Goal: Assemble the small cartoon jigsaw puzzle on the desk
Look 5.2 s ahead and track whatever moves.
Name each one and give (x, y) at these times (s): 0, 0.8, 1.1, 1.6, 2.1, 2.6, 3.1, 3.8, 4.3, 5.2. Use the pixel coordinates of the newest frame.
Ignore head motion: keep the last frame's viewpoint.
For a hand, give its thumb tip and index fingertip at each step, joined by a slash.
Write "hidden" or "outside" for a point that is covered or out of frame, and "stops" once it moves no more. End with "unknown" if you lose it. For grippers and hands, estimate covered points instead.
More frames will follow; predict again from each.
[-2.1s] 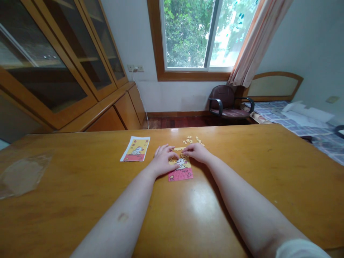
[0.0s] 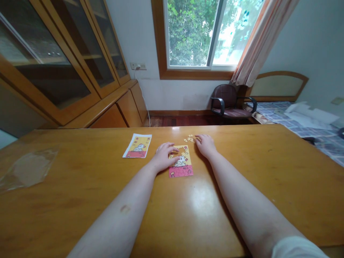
small yellow jigsaw piece: hidden (193, 143) (192, 144) (185, 145) (179, 149) (178, 147) (178, 148) (177, 156) (177, 156) (174, 159)
left hand: (179, 158)/(179, 153) (175, 152)/(176, 150) (175, 151)/(175, 149) (175, 151)/(177, 147) (176, 151)/(177, 150) (173, 148)/(173, 148) (174, 149)/(174, 148) (171, 147)/(172, 147) (171, 147)/(172, 146) (170, 155)/(173, 144)
right hand: (196, 140)/(194, 137) (194, 143)/(192, 145) (193, 144)/(193, 144) (186, 145)/(185, 144) (180, 151)/(180, 150) (182, 147)/(181, 147) (181, 150)/(180, 150) (179, 157)/(179, 156) (178, 157)/(178, 157) (176, 162)/(175, 160)

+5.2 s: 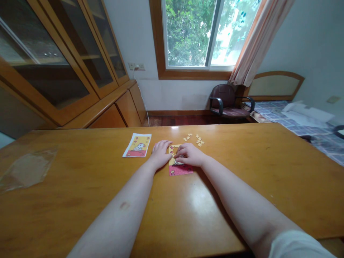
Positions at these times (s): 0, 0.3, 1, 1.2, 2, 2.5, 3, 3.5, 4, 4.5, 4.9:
small yellow jigsaw piece: hidden hidden hidden hidden hidden hidden hidden (197, 140) (194, 142) (193, 143) (188, 144)
right hand: (176, 160)/(174, 159) (177, 156)/(178, 158) (177, 156)/(180, 159) (177, 156)/(180, 159) (179, 151)/(180, 153) (194, 141)/(190, 138) (203, 138)/(198, 136) (198, 142)/(196, 142) (195, 142)/(194, 143) (194, 144)/(194, 144) (190, 145)/(189, 145)

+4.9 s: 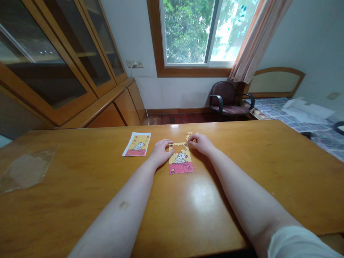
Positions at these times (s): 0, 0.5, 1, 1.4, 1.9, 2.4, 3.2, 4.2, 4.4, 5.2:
small yellow jigsaw piece: (188, 143) (178, 148) (178, 151) (178, 150) (178, 151) (178, 151) (178, 152) hidden hidden hidden
left hand: (173, 150)/(174, 143) (175, 151)/(176, 148) (177, 154)/(177, 148) (176, 154)/(177, 150) (175, 151)/(176, 152) (175, 152)/(177, 152) (172, 147)/(174, 147) stops
right hand: (190, 143)/(189, 143) (182, 150)/(180, 149) (180, 151)/(178, 150) (180, 151)/(178, 151) (186, 150)/(181, 150) (186, 150)/(180, 150) (207, 135)/(203, 135) (185, 145)/(184, 138) (186, 143)/(188, 135) (201, 127)/(193, 129)

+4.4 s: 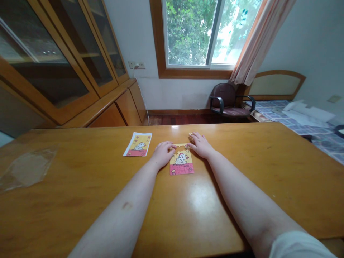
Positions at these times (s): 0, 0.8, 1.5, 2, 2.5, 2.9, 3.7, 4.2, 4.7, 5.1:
right hand: (187, 144)/(189, 136) (202, 129)/(194, 131) (202, 136)/(199, 136) (201, 134)/(201, 140) (199, 141)/(200, 147) (201, 137)/(201, 143) (194, 141)/(193, 144) (195, 138)/(193, 144) (199, 139)/(201, 146) (202, 139)/(204, 146)

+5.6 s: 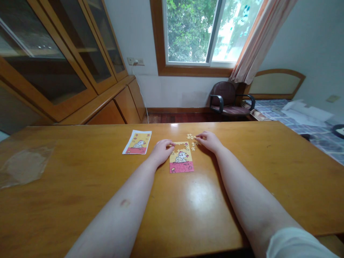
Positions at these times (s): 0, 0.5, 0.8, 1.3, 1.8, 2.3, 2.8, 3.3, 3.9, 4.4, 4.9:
small yellow jigsaw piece: hidden (195, 143) (192, 142) (192, 142) (191, 142) (188, 141) (179, 146) (178, 145) (179, 147) (176, 148) (176, 148)
left hand: (173, 147)/(175, 146) (173, 147)/(175, 147) (173, 147)/(175, 147) (173, 147)/(175, 147) (173, 147)/(175, 147) (173, 145)/(175, 144) (174, 146)/(176, 145) (173, 145)/(175, 144) (172, 144)/(173, 144) (165, 147)/(172, 147) (166, 147)/(173, 148)
right hand: (196, 139)/(196, 139) (196, 144)/(195, 145) (196, 143)/(190, 142) (192, 145)/(192, 144) (192, 145)/(192, 144) (190, 142)/(191, 141) (180, 148)/(180, 146) (182, 143)/(181, 143) (181, 145)/(180, 146) (179, 147)/(178, 148) (178, 148)/(177, 148)

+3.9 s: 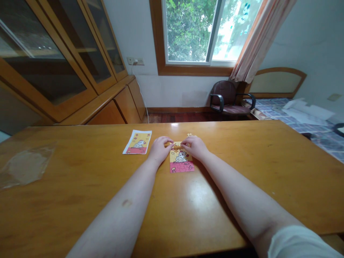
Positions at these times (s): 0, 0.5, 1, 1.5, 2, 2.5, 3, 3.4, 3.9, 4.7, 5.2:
small yellow jigsaw piece: hidden hidden hidden hidden hidden (197, 145) (196, 144) (197, 143) (197, 144) (196, 142) (179, 149)
left hand: (172, 144)/(173, 143) (165, 146)/(173, 146) (167, 146)/(174, 148) (167, 147)/(173, 148) (168, 147)/(174, 148) (164, 145)/(171, 144) (164, 145)/(170, 143) (164, 145)/(170, 143) (165, 145)/(170, 143) (165, 144)/(170, 143) (170, 146)/(173, 145)
right hand: (182, 145)/(181, 146) (179, 147)/(178, 147) (178, 147)/(178, 148) (181, 149)/(177, 150) (183, 145)/(180, 147) (200, 138)/(197, 137) (198, 145)/(196, 143) (198, 145)/(197, 143) (198, 145)/(198, 143) (197, 144)/(198, 143) (180, 151)/(180, 150)

